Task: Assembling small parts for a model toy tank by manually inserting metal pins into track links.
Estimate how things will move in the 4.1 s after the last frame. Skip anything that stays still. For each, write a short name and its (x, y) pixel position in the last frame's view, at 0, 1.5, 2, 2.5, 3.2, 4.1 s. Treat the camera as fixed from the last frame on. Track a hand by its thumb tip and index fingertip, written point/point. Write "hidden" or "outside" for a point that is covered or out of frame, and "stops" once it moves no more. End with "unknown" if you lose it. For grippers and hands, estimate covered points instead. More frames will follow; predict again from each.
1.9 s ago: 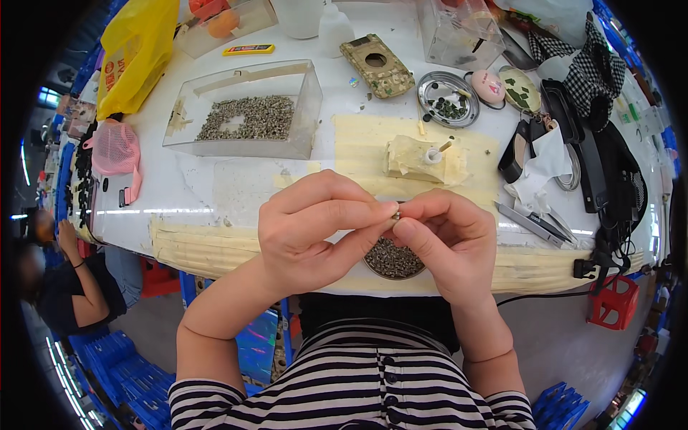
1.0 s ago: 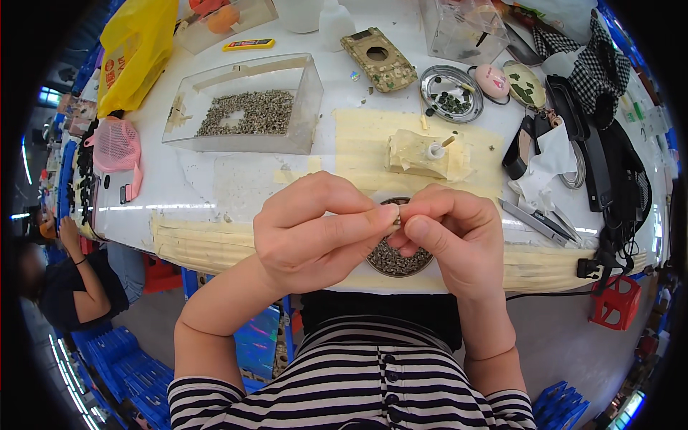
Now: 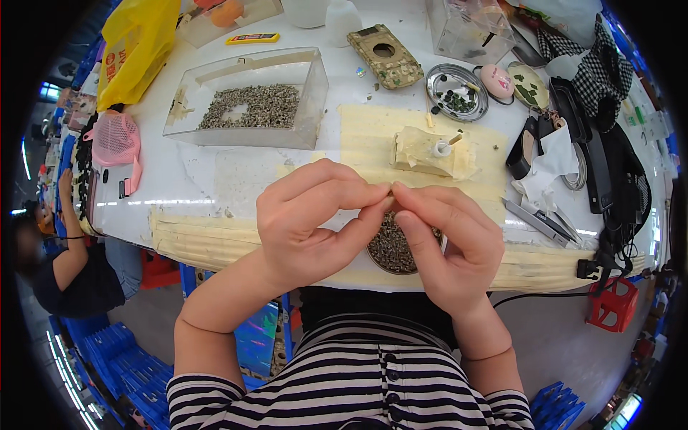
small toy tank track link piece: (390, 192) (397, 199) (405, 214) (400, 200) (404, 212) (389, 198)
left hand: (372, 202)/(379, 189) (377, 206)/(382, 200) (378, 217)/(396, 208) (379, 206)/(385, 196) (385, 220)/(397, 208) (374, 205)/(379, 195)
right hand: (398, 219)/(397, 188) (400, 208)/(407, 191) (413, 205)/(400, 209) (402, 209)/(411, 200) (413, 203)/(400, 207) (395, 218)/(398, 192)

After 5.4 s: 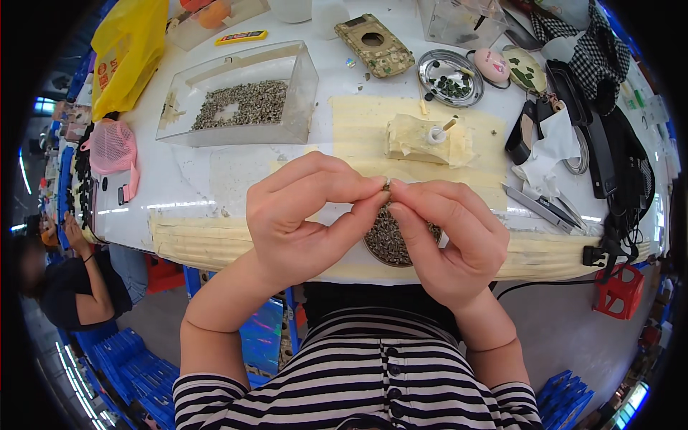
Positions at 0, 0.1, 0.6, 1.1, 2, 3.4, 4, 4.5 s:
small toy tank track link piece: (387, 186) (389, 190) (392, 190) (396, 193) (393, 191) (388, 187) (393, 193) (413, 232)
left hand: (369, 196)/(375, 179) (373, 201)/(382, 183) (369, 201)/(377, 187) (372, 204)/(385, 191) (370, 200)/(379, 186) (367, 196)/(373, 183) (371, 204)/(379, 191) (391, 243)/(403, 227)
right hand: (394, 206)/(398, 183) (392, 211)/(395, 185) (397, 208)/(403, 186) (392, 212)/(393, 186) (396, 207)/(404, 191) (395, 204)/(396, 174) (426, 200)/(432, 176) (408, 231)/(408, 213)

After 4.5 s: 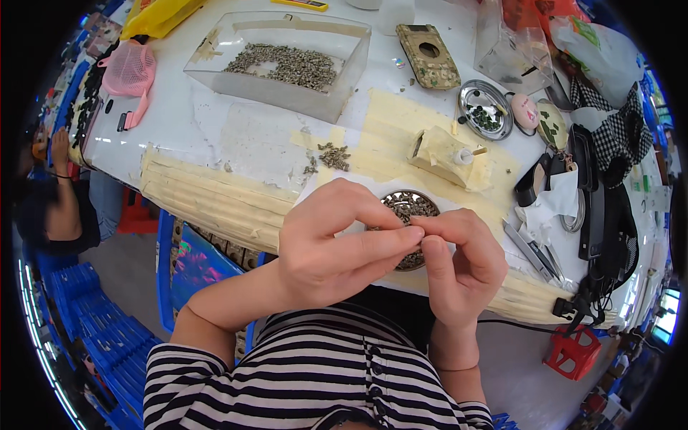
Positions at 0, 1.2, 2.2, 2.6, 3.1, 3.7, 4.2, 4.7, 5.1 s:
small toy tank track link piece: (420, 239) (416, 242) (397, 225) (399, 228) (346, 164) hidden hidden hidden hidden
small toy tank track link piece: hidden hidden hidden hidden hidden (386, 207) (410, 206) stops
left hand: (394, 244)/(416, 231) (394, 247)/(407, 236) (378, 232)/(384, 220) (376, 241)/(383, 227) (335, 173)/(336, 162) (376, 210)/(373, 198) (400, 216)/(406, 195) (393, 216)/(402, 196) (392, 218)/(401, 198)
right hand: (414, 237)/(421, 219) (419, 236)/(426, 241) (414, 233)/(420, 220) (409, 237)/(412, 226) (414, 235)/(418, 226) (404, 224)/(418, 208) (413, 213)/(425, 201) stops

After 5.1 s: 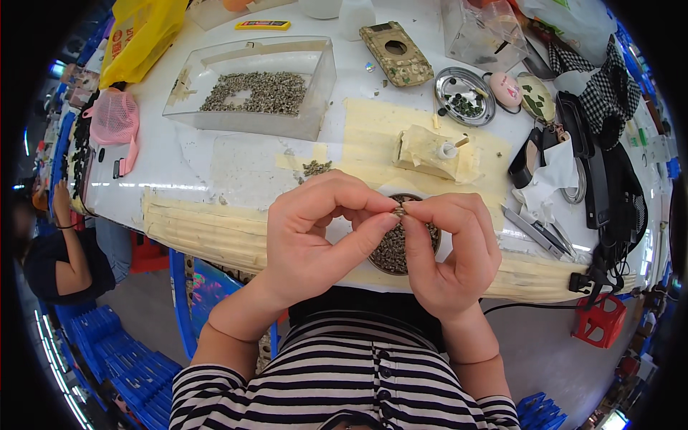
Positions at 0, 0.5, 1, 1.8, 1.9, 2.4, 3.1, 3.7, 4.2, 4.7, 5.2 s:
small toy tank track link piece: (399, 211) (401, 218) (396, 219) (395, 211) (395, 212) (397, 209) (387, 202) stops
needle applicator with wooden handle: (461, 142) (461, 142) (461, 142) (461, 142) (461, 142) (461, 142) (461, 142) (485, 150) (438, 196) (438, 194) (490, 160)
left hand: (383, 226)/(388, 205) (382, 230)/(390, 209) (389, 224)/(390, 203) (383, 219)/(385, 199) (383, 222)/(385, 206) (375, 220)/(383, 204) (367, 213)/(374, 200) (369, 217)/(372, 194) (364, 214)/(373, 197) unknown
right hand: (404, 214)/(414, 206) (403, 216)/(409, 213) (397, 225)/(412, 219) (400, 221)/(406, 203) (400, 221)/(406, 203) (401, 220)/(406, 200) (447, 195)/(455, 172) (490, 152)/(501, 147) (440, 192)/(446, 191) (437, 189)/(444, 188) (493, 157)/(501, 163)

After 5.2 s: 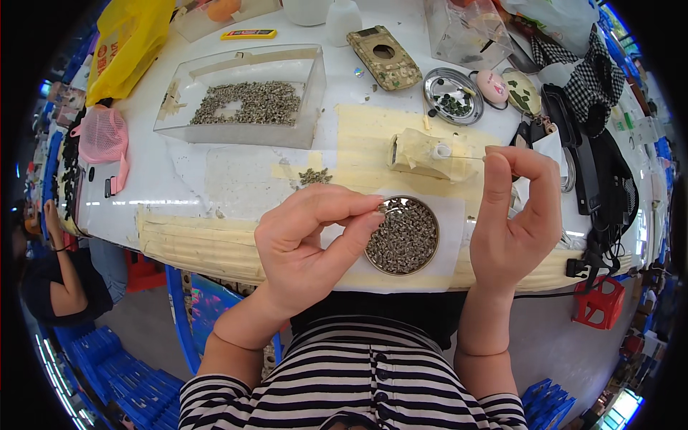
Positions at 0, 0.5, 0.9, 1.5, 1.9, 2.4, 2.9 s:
small toy tank track link piece: (382, 207) (387, 218) (389, 218) (388, 210) (393, 214) (397, 223) (391, 231)
needle applicator with wooden handle: (483, 158) (456, 152) stops
left hand: (361, 220)/(369, 202) (374, 229)/(380, 212) (374, 227)/(380, 210) (373, 217)/(375, 205) (377, 220)/(379, 209) (380, 231)/(386, 216) (376, 236)/(382, 226)
right hand: (486, 154)/(493, 160) (408, 221)/(409, 203) (391, 224)/(391, 221) (394, 222)/(403, 210) (394, 222)/(401, 216) (405, 223)/(403, 223) (397, 228)/(391, 227)

